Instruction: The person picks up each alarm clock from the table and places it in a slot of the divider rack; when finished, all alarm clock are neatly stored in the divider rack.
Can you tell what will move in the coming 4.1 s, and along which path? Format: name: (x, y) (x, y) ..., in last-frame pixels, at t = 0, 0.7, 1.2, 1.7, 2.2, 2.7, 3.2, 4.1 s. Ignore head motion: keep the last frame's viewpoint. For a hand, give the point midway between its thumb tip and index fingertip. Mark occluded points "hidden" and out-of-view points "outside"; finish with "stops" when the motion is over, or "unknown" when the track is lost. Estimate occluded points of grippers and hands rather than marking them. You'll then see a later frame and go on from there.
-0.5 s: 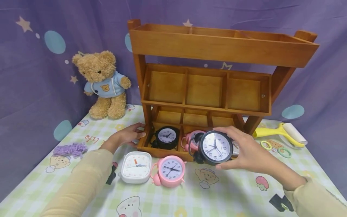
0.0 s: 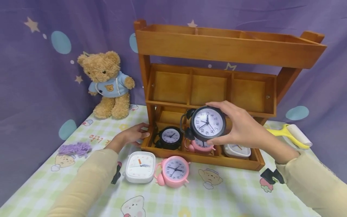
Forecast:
black twin-bell alarm clock: (208, 123) (184, 86) (174, 83) (171, 83) (173, 85) (173, 85) (173, 90) (172, 89)
right hand: (203, 124) (178, 87) (168, 82) (165, 83) (167, 85) (165, 85) (167, 83) (179, 102)

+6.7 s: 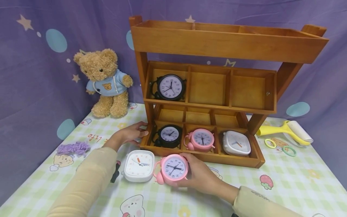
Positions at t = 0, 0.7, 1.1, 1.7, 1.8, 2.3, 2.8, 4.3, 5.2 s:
pink twin-bell alarm clock: (174, 169) (176, 170) (176, 171) (178, 170) (179, 169) (194, 155) (213, 129) (211, 85) (210, 88)
right hand: (172, 169) (174, 171) (171, 172) (174, 170) (175, 169) (191, 155) (210, 129) (206, 86) (207, 90)

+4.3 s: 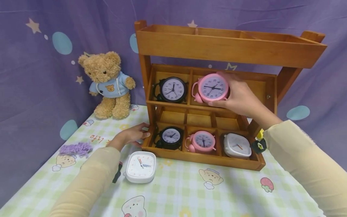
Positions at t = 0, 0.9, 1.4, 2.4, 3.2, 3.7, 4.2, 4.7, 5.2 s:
right hand: (208, 89) (209, 93) (206, 92) (209, 88) (199, 110) (185, 127) (171, 141) (159, 156) (148, 162)

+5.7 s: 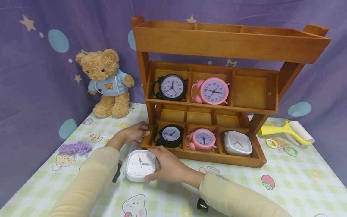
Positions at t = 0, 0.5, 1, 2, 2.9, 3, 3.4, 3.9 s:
white square alarm clock: (141, 165) (140, 165) (138, 165) (141, 168) (148, 171) (150, 171) (158, 170) (171, 166)
right hand: (142, 163) (141, 165) (140, 166) (141, 167) (147, 170) (149, 170) (156, 168) (171, 164)

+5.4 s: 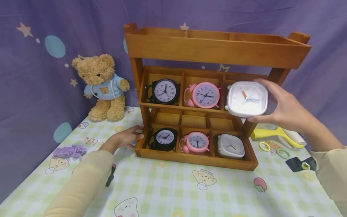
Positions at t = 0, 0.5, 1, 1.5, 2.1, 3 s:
white square alarm clock: (247, 99) (243, 92) (242, 92) (241, 94) (241, 95) (241, 97)
right hand: (247, 101) (242, 93) (241, 92) (240, 95) stops

